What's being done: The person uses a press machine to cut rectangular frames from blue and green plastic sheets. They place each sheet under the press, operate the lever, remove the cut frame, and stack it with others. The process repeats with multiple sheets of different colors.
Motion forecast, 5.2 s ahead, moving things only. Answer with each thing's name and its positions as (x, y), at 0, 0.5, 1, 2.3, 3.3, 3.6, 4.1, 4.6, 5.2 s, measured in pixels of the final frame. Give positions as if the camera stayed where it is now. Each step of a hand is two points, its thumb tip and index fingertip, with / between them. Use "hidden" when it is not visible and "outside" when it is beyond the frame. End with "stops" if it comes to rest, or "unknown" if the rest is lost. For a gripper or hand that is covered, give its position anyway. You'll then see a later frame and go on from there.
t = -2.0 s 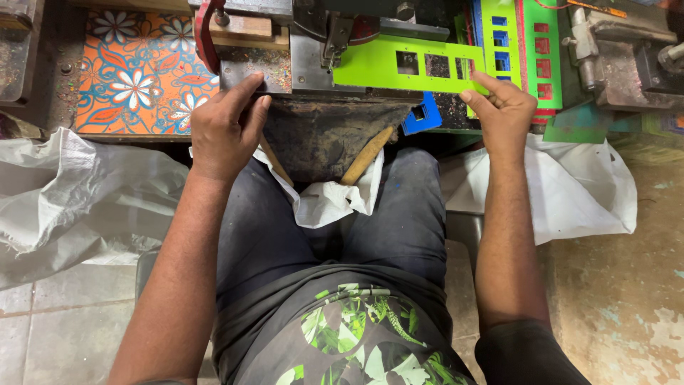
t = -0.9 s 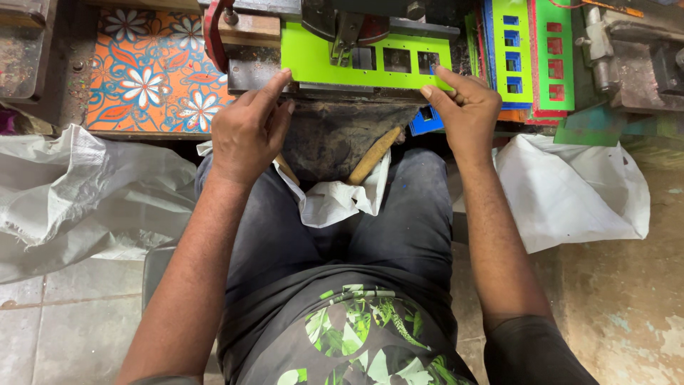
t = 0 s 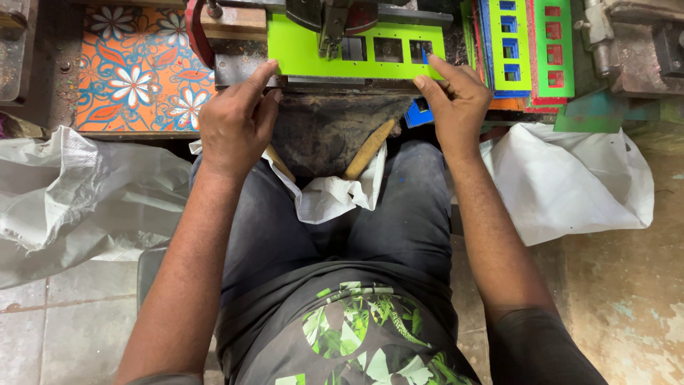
lime green plastic sheet with cutouts: (356, 49) (356, 49) (356, 49) (354, 48) (355, 46) (356, 46) (357, 48) (475, 92) (514, 28)
left hand: (276, 92)/(272, 61) (276, 92)/(272, 62) (276, 92)/(273, 62) (276, 93)/(273, 60) (274, 96)/(256, 99) stops
right hand: (419, 80)/(430, 58) (419, 79)/(431, 59) (419, 79)/(429, 59) (420, 82)/(419, 57) (421, 79)/(420, 57) (421, 80)/(420, 58) (423, 82)/(421, 61) (501, 150)/(510, 137) (504, 67)/(518, 83)

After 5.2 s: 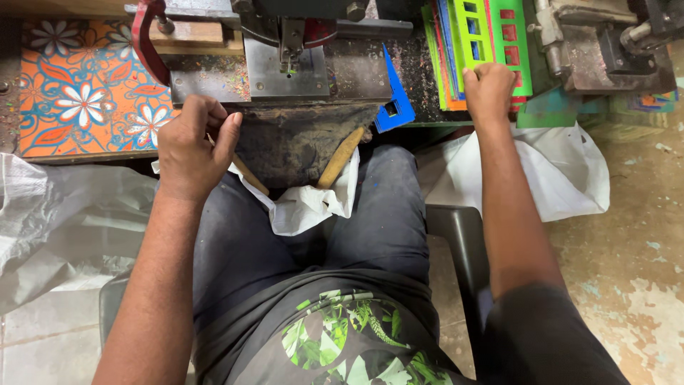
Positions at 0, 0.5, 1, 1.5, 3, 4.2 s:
blue plastic sheet with cutouts: (397, 96) (397, 96) (395, 95) (398, 90) (418, 90) (346, 79)
left hand: (236, 113)/(215, 116) (237, 113)/(216, 116) (237, 113)/(216, 116) (237, 112)/(216, 115) (252, 122)/(234, 98) (297, 146)/(281, 83)
right hand: (464, 69)/(478, 84) (422, 80)/(441, 73) (390, 109)/(402, 105) (394, 113)/(405, 106) (471, 138)/(472, 120) (429, 90)/(442, 65)

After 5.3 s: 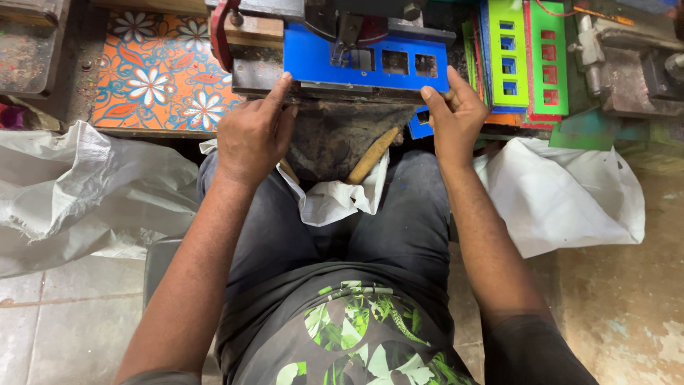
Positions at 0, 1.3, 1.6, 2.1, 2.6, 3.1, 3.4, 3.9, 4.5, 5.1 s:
blue plastic sheet with cutouts: (366, 59) (367, 59) (367, 59) (367, 59) (367, 58) (367, 56) (368, 56) (368, 56) (369, 57) (429, 100)
right hand: (426, 90)/(444, 64) (428, 91)/(447, 66) (428, 91)/(447, 66) (428, 90)/(448, 65) (428, 91)/(443, 65) (429, 88)/(428, 72) (431, 85)/(430, 70) (431, 85)/(430, 71) (431, 85)/(429, 72) (478, 160)/(481, 137)

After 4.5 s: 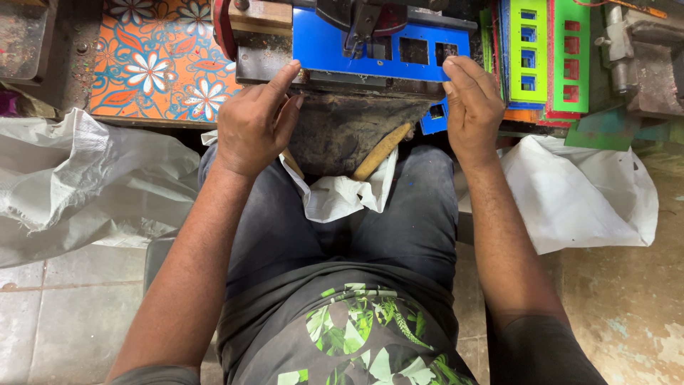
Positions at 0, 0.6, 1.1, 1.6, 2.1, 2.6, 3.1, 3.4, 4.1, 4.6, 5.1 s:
blue plastic sheet with cutouts: (382, 48) (444, 96) (529, 51) (533, 45) (532, 41) (529, 39) (536, 44) stops
blue plastic sheet with cutouts: (433, 118) (433, 118) (433, 118) (433, 118) (433, 118) (433, 118) (433, 118) (452, 88) (587, 69) (461, 94) (446, 73)
left hand: (297, 98)/(295, 61) (291, 97)/(284, 61) (284, 94)/(278, 62) (285, 94)/(280, 62) (285, 97)/(280, 66) (287, 95)/(281, 64) (288, 96)/(282, 64) (288, 95)/(282, 63) (301, 100)/(295, 73) (354, 132)/(361, 80) (352, 129)/(356, 69)
right hand: (447, 79)/(445, 65) (492, 160)/(496, 135) (518, 110)/(532, 107) (513, 75)/(533, 70) (472, 77)/(503, 60) (503, 78)/(518, 71) (468, 80)/(489, 72) (420, 126)/(437, 115) (570, 144)/(579, 129) (499, 128)/(500, 106) (493, 98)/(514, 66)

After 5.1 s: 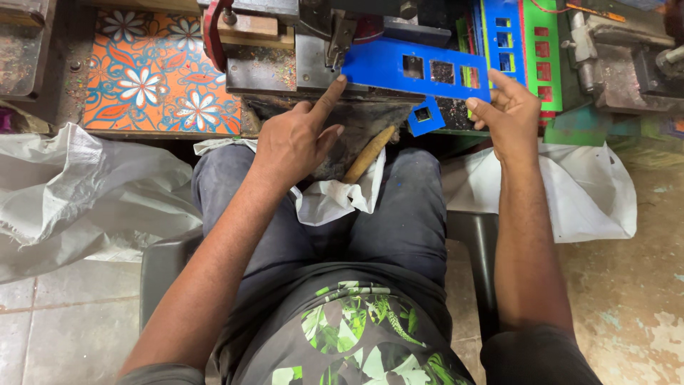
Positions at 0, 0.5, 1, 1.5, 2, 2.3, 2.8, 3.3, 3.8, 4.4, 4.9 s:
blue plastic sheet with cutouts: (416, 71) (389, 64) (361, 57) (363, 58) (363, 57) (363, 57) (363, 56) (362, 58) (363, 57) stops
left hand: (339, 132)/(340, 76) (325, 127)/(323, 73) (295, 118)/(295, 70) (293, 111)/(295, 70) stops
right hand: (470, 100)/(488, 70) (445, 91)/(465, 61) (418, 87)/(440, 56) (416, 87)/(435, 55) (417, 88)/(441, 59) (418, 91)/(443, 61) (418, 92)/(443, 63) (418, 93)/(444, 64) (417, 89)/(449, 57) (416, 88)/(418, 74) (420, 87)/(421, 72)

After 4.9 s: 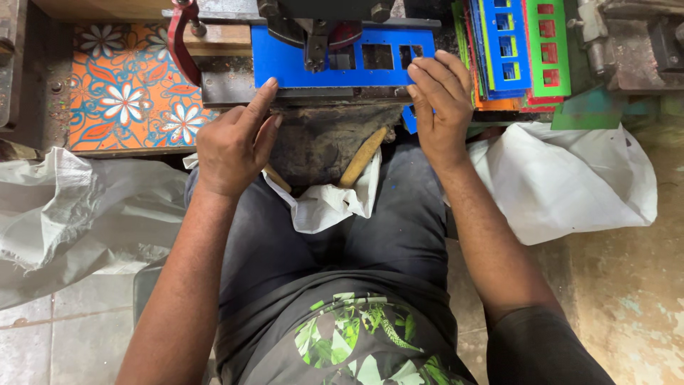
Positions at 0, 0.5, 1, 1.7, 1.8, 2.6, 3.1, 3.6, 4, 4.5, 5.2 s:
blue plastic sheet with cutouts: (343, 57) (335, 57) (338, 57) (346, 68) (392, 93) (511, 19) (511, 43) (511, 43) (511, 43) (516, 24) (515, 17)
left hand: (277, 118)/(272, 78) (278, 118)/(265, 75) (277, 116)/(244, 65) (279, 121)/(261, 87) (273, 123)/(262, 104) (261, 116)/(247, 94) (261, 115)/(247, 93) (243, 119)/(237, 114) (238, 117)/(234, 119) (235, 113)/(229, 119) (239, 110)/(228, 121)
right hand: (410, 84)/(410, 69) (409, 86)/(408, 63) (411, 89)/(408, 64) (420, 100)/(418, 78) (460, 125)/(458, 102) (499, 66)/(511, 77) (448, 94)/(460, 84) unknown

